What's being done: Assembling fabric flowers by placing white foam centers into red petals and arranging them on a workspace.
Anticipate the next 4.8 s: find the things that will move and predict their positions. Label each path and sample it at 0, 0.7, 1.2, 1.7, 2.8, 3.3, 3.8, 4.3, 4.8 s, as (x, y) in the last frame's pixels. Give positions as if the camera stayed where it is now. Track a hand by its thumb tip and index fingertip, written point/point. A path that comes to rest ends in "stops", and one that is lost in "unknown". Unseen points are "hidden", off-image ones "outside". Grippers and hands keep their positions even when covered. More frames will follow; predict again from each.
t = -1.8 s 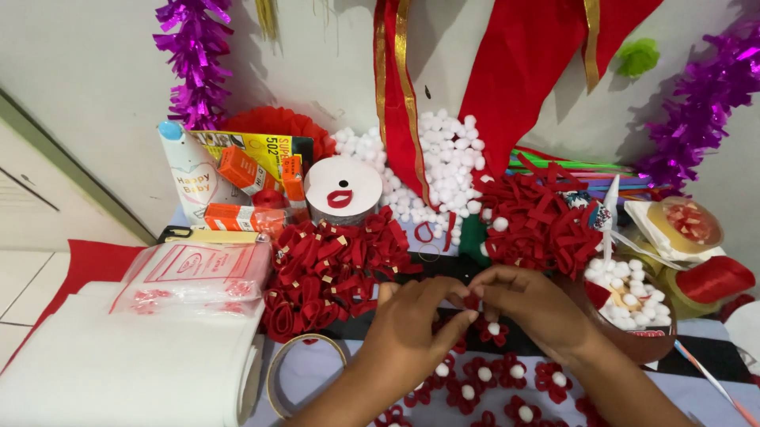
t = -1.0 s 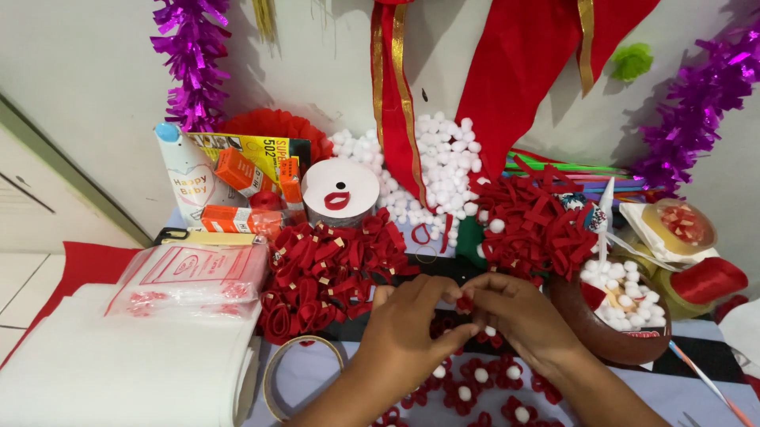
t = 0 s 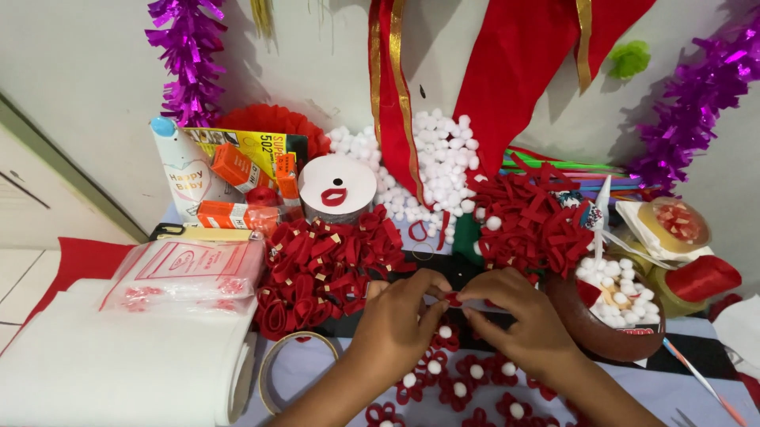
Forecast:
red felt petal loop: (451, 299) (432, 282) (430, 281) (436, 280) stops
left hand: (444, 302)/(448, 293) (404, 307)/(412, 291) (410, 315)/(415, 295) (408, 311)/(414, 294) (413, 306)/(431, 317) (417, 297)/(443, 286) (417, 294)/(443, 281) (421, 290)/(448, 257) (421, 299)/(450, 269)
right hand: (465, 310)/(460, 299) (455, 309)/(451, 309) (444, 301)/(441, 303) (461, 292)/(456, 296) (672, 420)/(673, 421) (634, 416)/(624, 405) (626, 418)/(617, 401) (645, 418)/(638, 404) (548, 308)/(543, 305)

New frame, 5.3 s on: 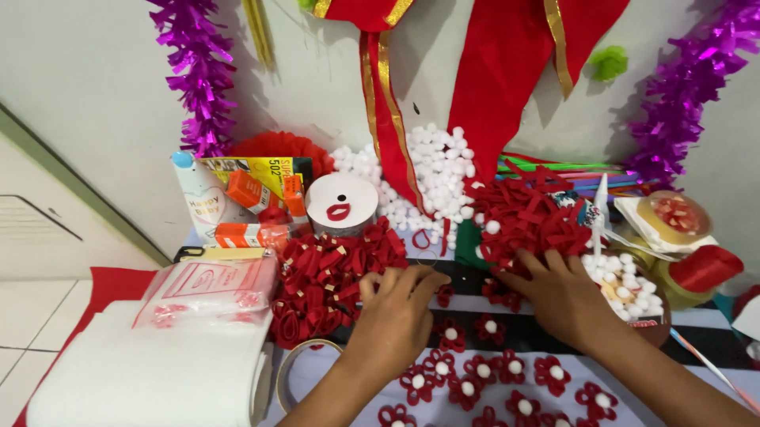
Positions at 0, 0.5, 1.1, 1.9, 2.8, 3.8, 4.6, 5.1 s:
red felt petal loop: hidden hidden (497, 305) (496, 319) (465, 310) (447, 302) hidden hidden
left hand: (419, 306)/(445, 279) (426, 306)/(448, 284) (437, 310)/(457, 301) (486, 335)/(485, 322) (465, 320)/(467, 307) (444, 307)/(442, 282) (410, 295)/(415, 278) (416, 294)/(417, 289)
right hand: (540, 294)/(500, 272) (530, 300)/(520, 290) (544, 295)/(537, 289) (522, 316)/(515, 309) (484, 304)/(481, 315) (456, 306)/(450, 300) (437, 299)/(438, 300) (440, 301)/(439, 296)

